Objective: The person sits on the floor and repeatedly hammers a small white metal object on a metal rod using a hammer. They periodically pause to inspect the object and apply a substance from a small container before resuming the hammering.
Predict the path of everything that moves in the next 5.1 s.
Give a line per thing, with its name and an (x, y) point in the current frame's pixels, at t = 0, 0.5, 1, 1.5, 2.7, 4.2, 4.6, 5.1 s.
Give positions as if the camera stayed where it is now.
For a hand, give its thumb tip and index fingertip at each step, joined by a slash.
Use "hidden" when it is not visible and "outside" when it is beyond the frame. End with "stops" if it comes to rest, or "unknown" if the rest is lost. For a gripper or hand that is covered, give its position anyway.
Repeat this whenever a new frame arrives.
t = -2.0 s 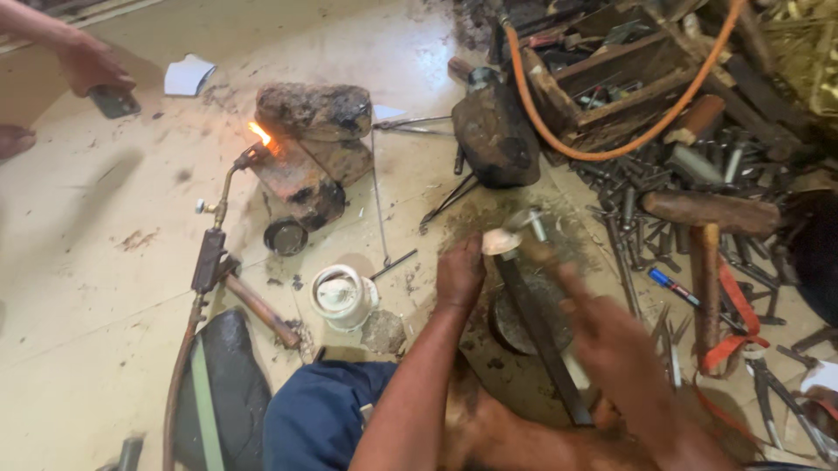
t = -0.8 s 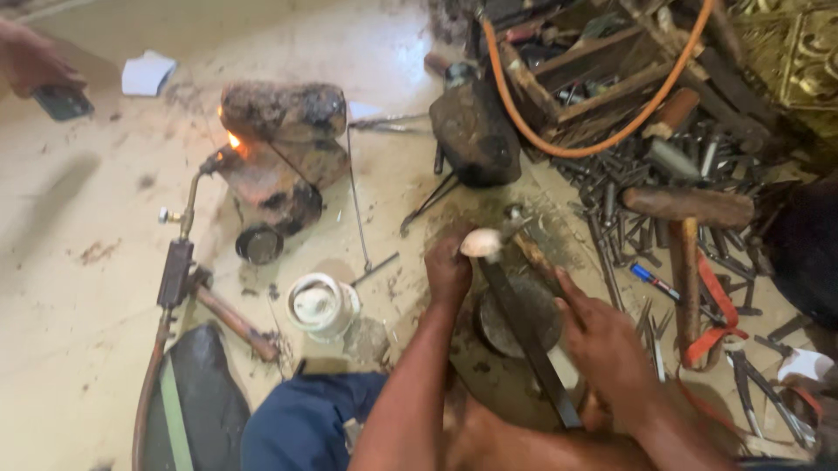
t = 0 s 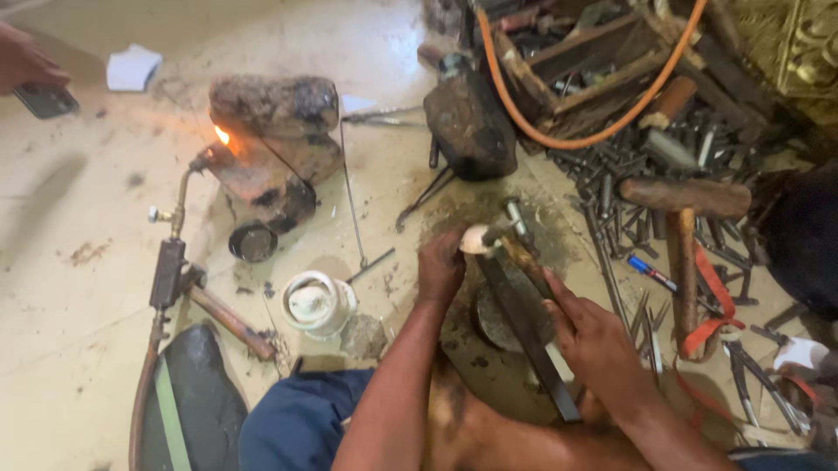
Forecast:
small wooden-handled hammer: (547, 290) (588, 273) (573, 278) (552, 287) (581, 288) (591, 283) (561, 284) (554, 292)
left hand: (457, 245)/(469, 224) (456, 244)/(464, 224) (462, 249)/(464, 244) (463, 258)/(455, 238) (463, 245)/(464, 239) (462, 242)/(468, 227) stops
right hand: (558, 314)/(548, 269) (577, 298)/(581, 258) (564, 302)/(566, 260) (552, 309)/(554, 265) (563, 299)/(567, 256) (569, 296)/(576, 257) (569, 304)/(570, 263) (562, 318)/(557, 271)

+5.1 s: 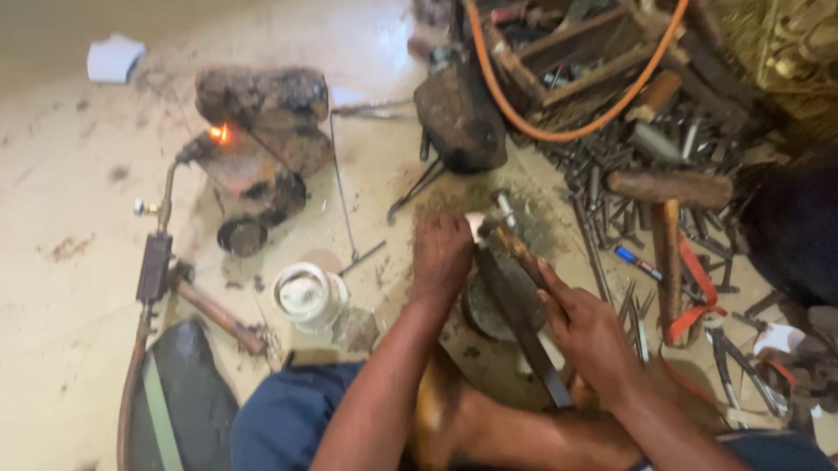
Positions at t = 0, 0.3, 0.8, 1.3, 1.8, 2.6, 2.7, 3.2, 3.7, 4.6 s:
small wooden-handled hammer: (545, 283) (543, 281) (582, 262) (580, 280) (547, 278) (545, 279) (550, 274) (553, 288) (580, 275) (586, 266)
right hand: (552, 307)/(548, 261) (546, 299)/(543, 257) (571, 287)/(574, 260) (561, 289)/(564, 248) (550, 300)/(553, 258) (546, 300)/(545, 259) (554, 296)/(554, 256) (561, 296)/(553, 272) (562, 290)/(567, 249) (573, 292)/(573, 258)

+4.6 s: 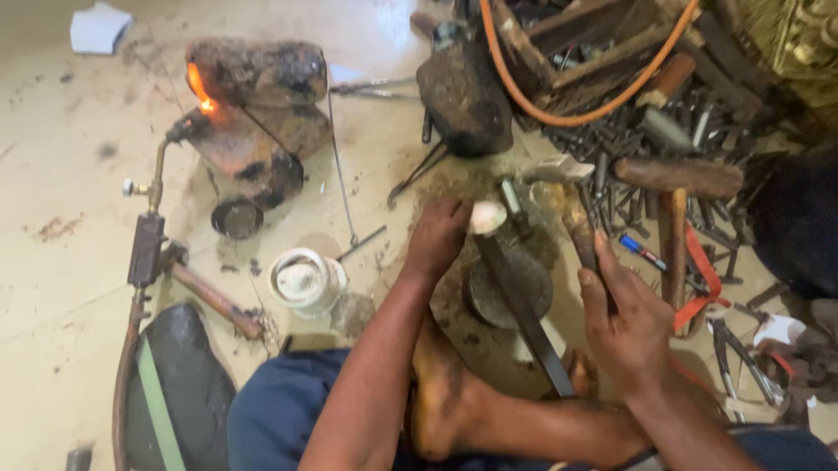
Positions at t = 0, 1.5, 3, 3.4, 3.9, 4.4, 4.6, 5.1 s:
small wooden-handled hammer: (591, 256) (583, 265) (594, 257) (546, 279) (572, 269) (564, 266) (550, 278) (576, 275)
left hand: (462, 223)/(472, 207) (457, 226)/(462, 213) (458, 224)/(463, 210) (459, 227)/(459, 218) (464, 228)/(461, 216) (458, 224)/(465, 207) (454, 230)/(458, 215) (459, 230)/(460, 221)
right hand: (576, 283)/(578, 248) (571, 279)/(580, 238) (581, 286)/(579, 250) (555, 290)/(558, 267) (560, 284)/(568, 244) (562, 285)/(567, 245) (560, 289)/(564, 275) (562, 282)/(567, 243)

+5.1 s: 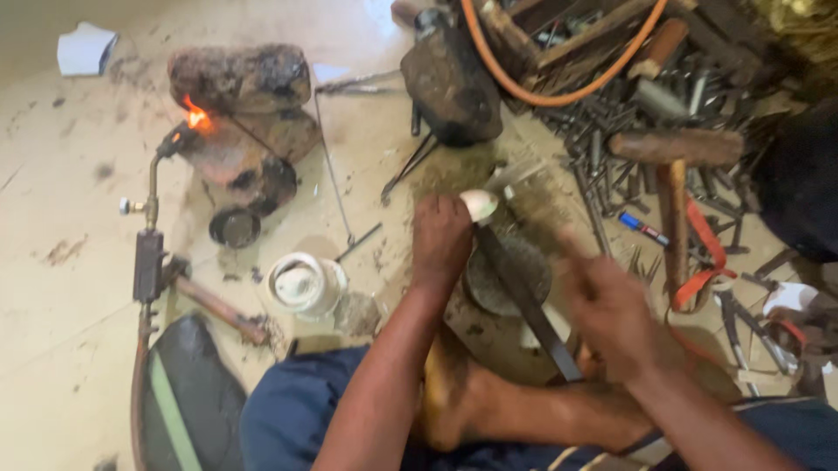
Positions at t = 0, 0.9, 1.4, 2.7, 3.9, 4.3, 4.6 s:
small wooden-handled hammer: (576, 256) (579, 252) (581, 244) (572, 248) (611, 258) (599, 261) (601, 273)
small white domed metal disc: (477, 204) (476, 207) (475, 205) (470, 209) (423, 199) (429, 270) (485, 331)
left hand: (458, 219)/(458, 211) (452, 220)/(453, 212) (452, 222)/(452, 219) (443, 225)/(448, 213) (431, 208)/(432, 212) (446, 288)/(451, 284) (491, 355)/(497, 361)
right hand: (563, 265)/(565, 225) (570, 266)/(577, 224) (562, 266)/(565, 238) (558, 267)/(558, 223) (606, 248)/(613, 218) (595, 249)/(588, 226) (535, 351)/(520, 304)

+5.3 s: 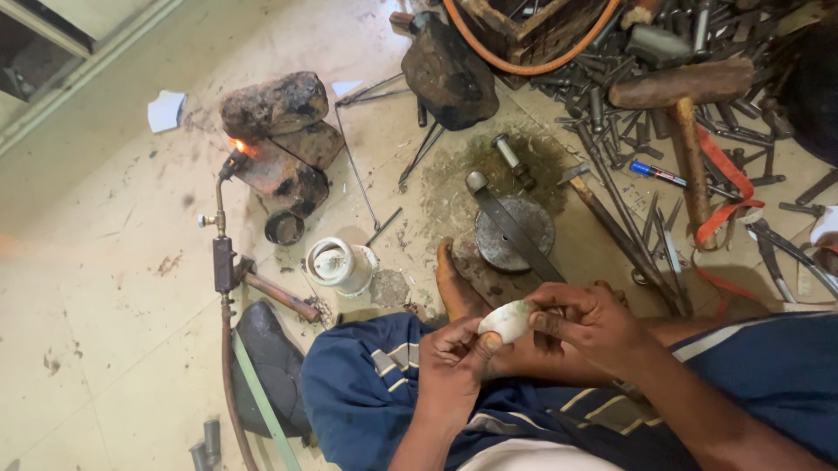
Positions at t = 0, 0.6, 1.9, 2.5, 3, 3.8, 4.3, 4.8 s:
small white domed metal disc: (508, 322) (513, 326) (402, 217) (371, 237) (372, 236) (371, 238) (419, 254) (525, 303)
small white cylindrical container: (339, 266) (339, 266) (359, 252) (358, 255) (358, 257) (358, 257) (353, 255) (339, 262)
left hand: (504, 336)/(507, 324) (479, 317)/(499, 318) (364, 271)/(334, 251) (395, 250)/(350, 235) (392, 246)/(349, 233) (397, 248)/(346, 236) (377, 278)/(311, 261) (494, 324)/(491, 293)
right hand: (536, 321)/(526, 315) (549, 317)/(538, 315) (411, 246)/(389, 178) (389, 263)/(359, 202) (388, 260)/(371, 214) (385, 260)/(364, 196) (433, 281)/(418, 212) (552, 272)/(528, 284)

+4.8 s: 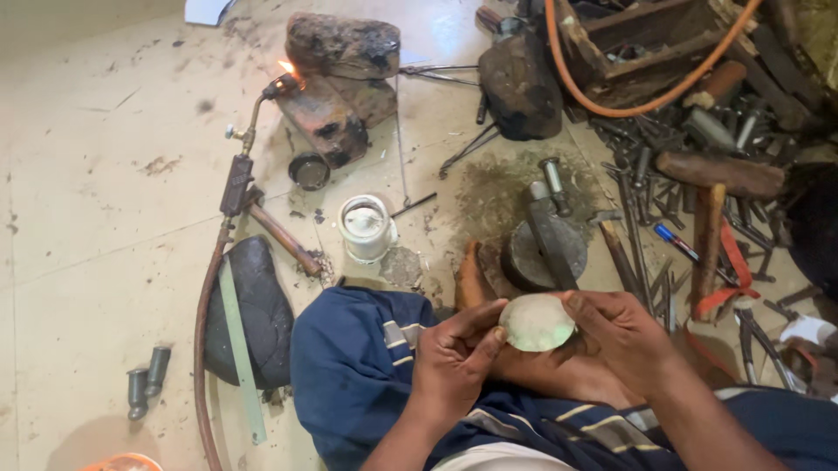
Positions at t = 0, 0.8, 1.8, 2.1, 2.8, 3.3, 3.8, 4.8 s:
small white domed metal disc: (537, 322) (523, 351) (500, 342) (494, 346) (488, 336) (489, 333) (491, 338) (490, 326)
left hand: (504, 333)/(506, 303) (512, 360)/(516, 341) (489, 351)/(493, 337) (482, 349)/(486, 336) (469, 334)/(473, 324) (467, 325)/(475, 314) (468, 329)/(478, 320) (470, 332)/(478, 320)
right hand: (572, 301)/(540, 306) (533, 320)/(526, 336) (525, 340)/(513, 323) (517, 341)/(502, 333) (524, 339)/(505, 332) (524, 334)/(507, 329) (524, 333)/(508, 333) (526, 334)/(512, 324)

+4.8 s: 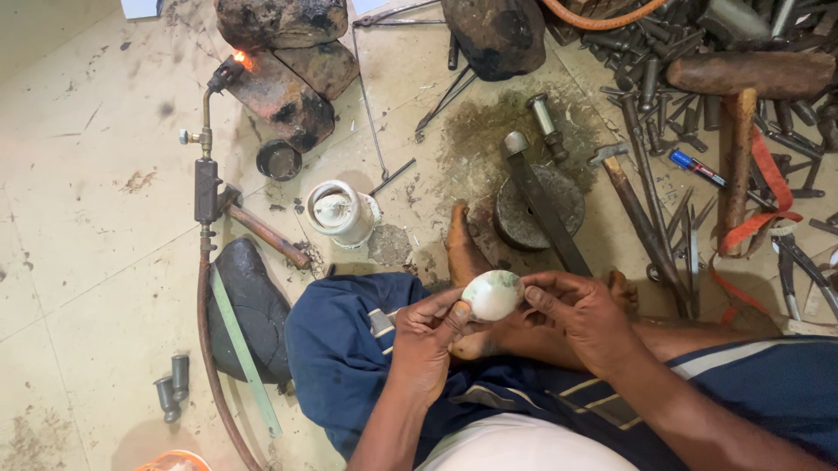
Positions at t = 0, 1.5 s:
small white domed metal disc: (492, 294) (461, 276)
left hand: (468, 307)/(477, 291) (481, 303)/(450, 245)
right hand: (533, 296)/(518, 287) (560, 275)/(549, 255)

